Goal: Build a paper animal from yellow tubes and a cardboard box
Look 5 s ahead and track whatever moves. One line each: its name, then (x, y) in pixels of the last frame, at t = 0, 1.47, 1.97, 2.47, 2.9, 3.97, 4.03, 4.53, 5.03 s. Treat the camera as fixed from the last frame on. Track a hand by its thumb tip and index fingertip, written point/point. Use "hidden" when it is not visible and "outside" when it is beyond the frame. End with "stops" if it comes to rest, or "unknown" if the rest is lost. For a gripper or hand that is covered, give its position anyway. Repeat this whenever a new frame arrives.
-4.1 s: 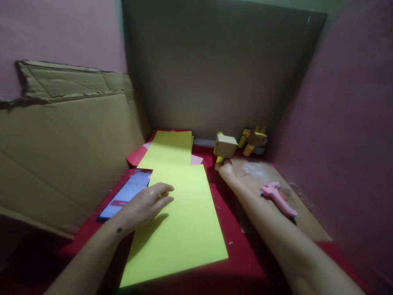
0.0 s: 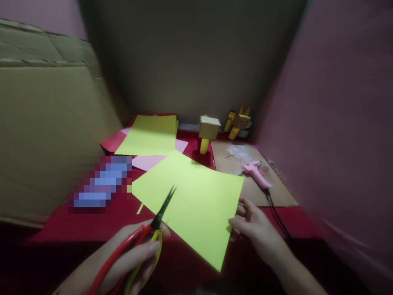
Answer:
yellow paper sheet: (190, 197) (183, 183) (183, 180) (182, 181) (184, 181) (183, 175) stops
scissors with red and yellow handles: (151, 231) hidden hidden (183, 246) (185, 239) (192, 224) (192, 224) (190, 222) (193, 221)
right hand: (227, 220)/(226, 200) (214, 206)/(214, 188) (217, 202)/(216, 182) (218, 199)/(218, 179) (219, 199)/(220, 180) (219, 192)/(217, 176) (218, 191)/(217, 176) (213, 186)/(213, 178) unknown

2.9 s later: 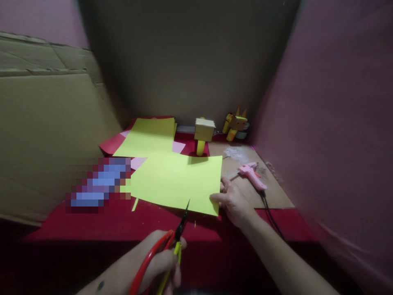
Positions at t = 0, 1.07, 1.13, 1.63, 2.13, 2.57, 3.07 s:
scissors with red and yellow handles: (176, 240) (183, 225) (183, 225) (182, 223) stops
left hand: (179, 263)/(186, 272) (185, 240)/(187, 260) (185, 240)/(188, 259) (186, 241)/(186, 261) (186, 238)/(194, 240) (187, 238)/(192, 248) (186, 238)/(188, 254)
right hand: (211, 200)/(213, 181) (211, 193)/(210, 177) (210, 192)/(210, 177) (206, 187)/(207, 180) unknown

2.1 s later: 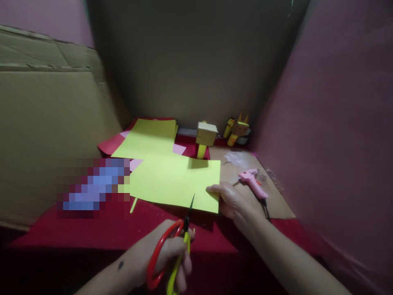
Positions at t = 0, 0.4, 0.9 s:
left hand: (185, 248)/(192, 251) (186, 248)/(191, 259) (185, 248)/(186, 267)

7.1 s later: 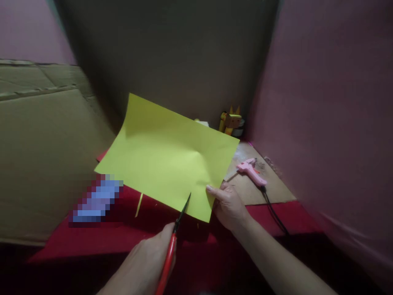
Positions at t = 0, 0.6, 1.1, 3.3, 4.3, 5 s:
yellow paper sheet: (170, 156) (169, 159) (166, 156) (193, 170) (186, 216) (189, 212)
scissors with red and yellow handles: (174, 234) (174, 236) (175, 234) (152, 216) (140, 211) (140, 211)
cardboard box with yellow tube legs: (202, 124) (202, 124) (202, 124) (202, 124) (206, 134) (228, 147)
left hand: (169, 239)/(173, 246) (172, 240)/(174, 248) (174, 240)/(175, 248) (144, 218)/(146, 213) (132, 250)/(147, 246) (140, 248)/(158, 241)
right hand: (205, 187)/(205, 178) (206, 192)/(204, 185) (206, 191)/(204, 184) (213, 174)/(221, 158) (223, 213)/(221, 188) (229, 229)/(215, 226)

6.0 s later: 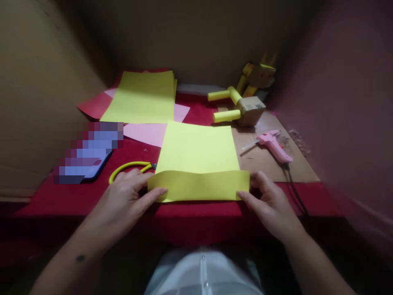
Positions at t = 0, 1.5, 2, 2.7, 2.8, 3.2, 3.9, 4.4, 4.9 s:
yellow paper sheet: (199, 164) (196, 161) (198, 162) (206, 164) (207, 164) (205, 161) (206, 161) (207, 163) (209, 162)
left hand: (165, 186)/(155, 195) (197, 201)/(201, 191) (203, 194)/(202, 185) (206, 199)/(210, 173) (207, 200)/(210, 172) (218, 194)/(211, 167) (213, 192)/(215, 170) stops
right hand: (242, 190)/(240, 183) (239, 189)/(234, 184) (244, 193)/(243, 176) (247, 203)/(246, 201) (247, 204)/(246, 202) (247, 197)/(243, 196) (247, 199)/(251, 168) (245, 197)/(246, 173) (237, 204)/(241, 176)

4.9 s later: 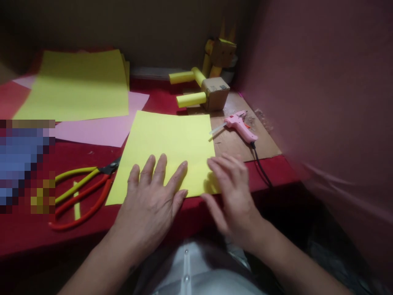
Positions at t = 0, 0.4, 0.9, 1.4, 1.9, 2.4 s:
left hand: (180, 188)/(183, 165) (177, 191)/(172, 166) (190, 224)/(178, 190) (168, 222)/(163, 194) (141, 228)/(139, 201) (72, 202)/(80, 182)
right hand: (204, 195)/(205, 165) (177, 234)/(184, 181) (192, 218)/(187, 187) (160, 248)/(167, 194) (221, 219)/(221, 193) (196, 197)/(186, 160)

